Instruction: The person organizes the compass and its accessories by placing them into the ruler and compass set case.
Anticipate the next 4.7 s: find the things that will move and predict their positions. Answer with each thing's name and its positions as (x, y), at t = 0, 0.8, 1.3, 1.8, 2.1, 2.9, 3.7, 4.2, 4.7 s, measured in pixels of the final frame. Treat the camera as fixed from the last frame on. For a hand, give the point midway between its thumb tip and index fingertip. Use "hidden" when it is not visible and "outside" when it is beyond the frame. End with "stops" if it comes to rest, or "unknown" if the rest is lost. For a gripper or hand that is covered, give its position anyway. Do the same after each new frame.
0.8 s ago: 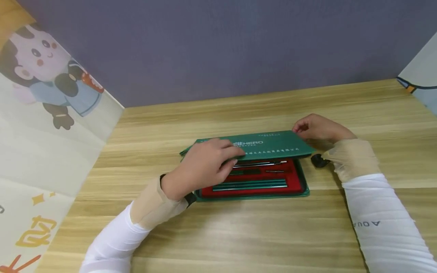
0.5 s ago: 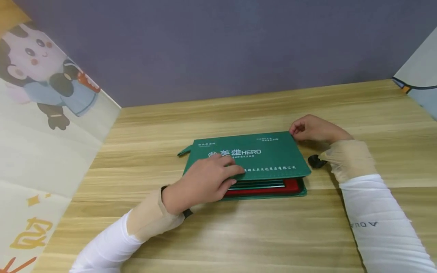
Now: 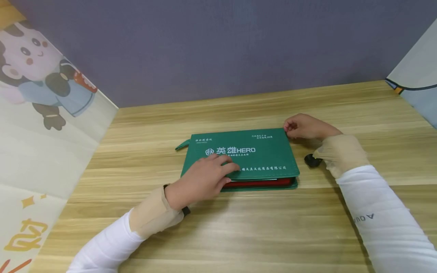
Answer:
green zippered compass set case: (240, 158) (238, 151) stops
right hand: (290, 134) (287, 127) (294, 133) (296, 143) (298, 151) (303, 180) (270, 186) (244, 183) (254, 182)

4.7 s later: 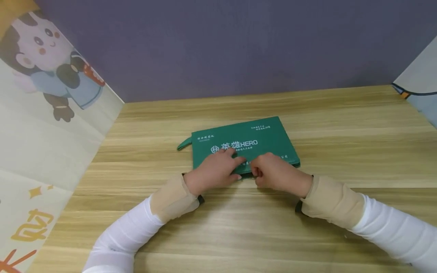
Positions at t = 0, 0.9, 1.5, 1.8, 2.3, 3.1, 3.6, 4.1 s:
green zippered compass set case: (244, 148) (261, 149) (251, 145) stops
left hand: (245, 171) (240, 168) (244, 163) (253, 157) stops
right hand: (262, 180) (299, 154) (287, 141) (287, 141) (287, 145) (295, 187) (286, 198) (253, 196)

